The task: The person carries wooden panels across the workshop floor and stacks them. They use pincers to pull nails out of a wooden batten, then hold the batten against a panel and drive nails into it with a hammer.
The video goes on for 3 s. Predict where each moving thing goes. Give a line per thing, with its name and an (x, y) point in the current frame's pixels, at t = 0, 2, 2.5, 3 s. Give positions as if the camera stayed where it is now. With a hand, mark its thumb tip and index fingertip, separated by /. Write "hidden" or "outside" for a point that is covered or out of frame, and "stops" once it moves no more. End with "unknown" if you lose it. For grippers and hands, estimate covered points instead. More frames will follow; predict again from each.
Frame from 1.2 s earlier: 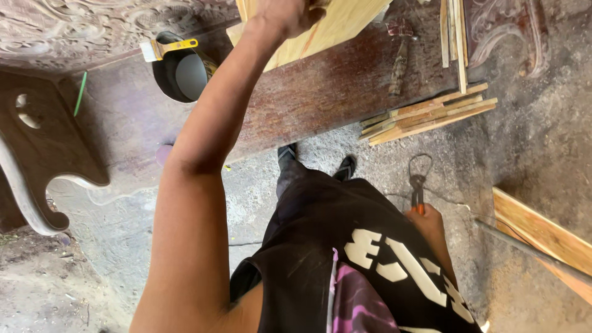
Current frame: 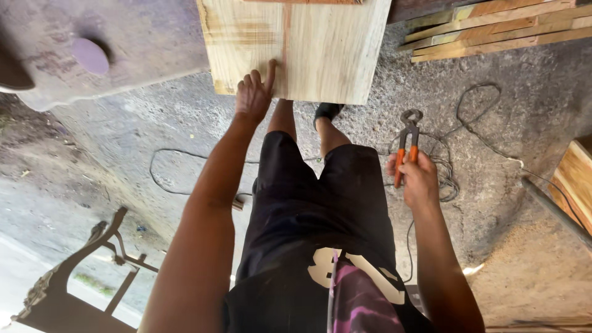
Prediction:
light wooden panel: (294, 46) (289, 16) (299, 16) (299, 16)
orange-handled pincers: (408, 146) hidden hidden outside
left hand: (276, 91)/(275, 52) (234, 39)/(236, 38) (262, 27)/(243, 25) outside

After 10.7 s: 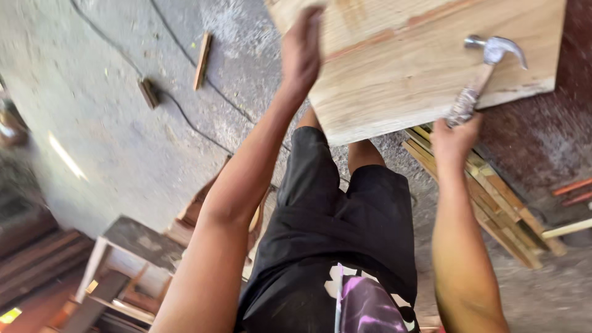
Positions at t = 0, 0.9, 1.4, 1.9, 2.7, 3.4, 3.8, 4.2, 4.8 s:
light wooden panel: (426, 60) (399, 47) stops
claw hammer with wrapped handle: (475, 85) (316, 142) (312, 136) (335, 160) (534, 198) (518, 184) (476, 143) (495, 149) (542, 96)
short wooden batten: (202, 61) (202, 61) (213, 86) (232, 125) (539, 120) (485, 95) (420, 78) (438, 43) (440, 33)
left hand: (321, 13)/(322, 9) (213, 105)/(200, 104) unknown
right hand: (442, 108)/(466, 95) (308, 174)/(311, 169) (297, 166)/(304, 160) (319, 188)/(337, 167) (488, 209)/(502, 214) (473, 193)/(493, 197) (441, 169)/(472, 165) (454, 170)/(508, 163) (503, 103)/(587, 85)

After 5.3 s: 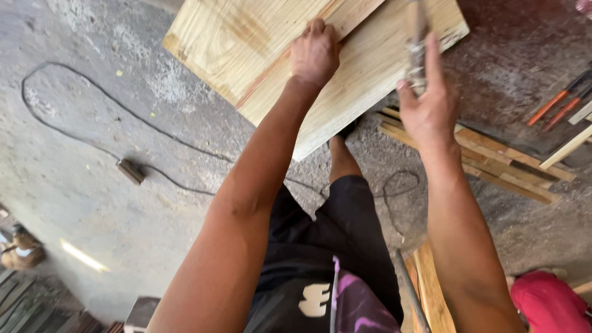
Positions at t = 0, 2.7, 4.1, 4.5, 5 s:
claw hammer with wrapped handle: (417, 46) (391, 80) (386, 70) (377, 71) (416, 68)
short wooden batten: (352, 19) hidden (353, 37) (363, 33) (354, 40)
right hand: (401, 78)/(439, 30) (382, 120)/(410, 81) (378, 107)/(417, 71) (372, 110)/(398, 77) (402, 92)/(450, 56)

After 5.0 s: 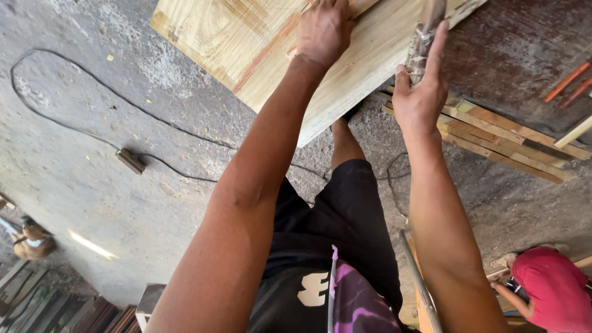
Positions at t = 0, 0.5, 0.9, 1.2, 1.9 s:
claw hammer with wrapped handle: (426, 37) (427, 58) (438, 182) (444, 202) (366, 187)
short wooden batten: (356, 7) (359, 4) (493, 63) hidden hidden
left hand: (360, 16)/(350, 6) (351, 14)/(341, 6) (494, 79)/(471, 81) (550, 96)/(543, 86) (240, 64)/(246, 60)
right hand: (409, 65)/(463, 21) (396, 85)/(445, 56) (415, 203)/(450, 188) (419, 211)/(450, 208) (339, 207)/(375, 192)

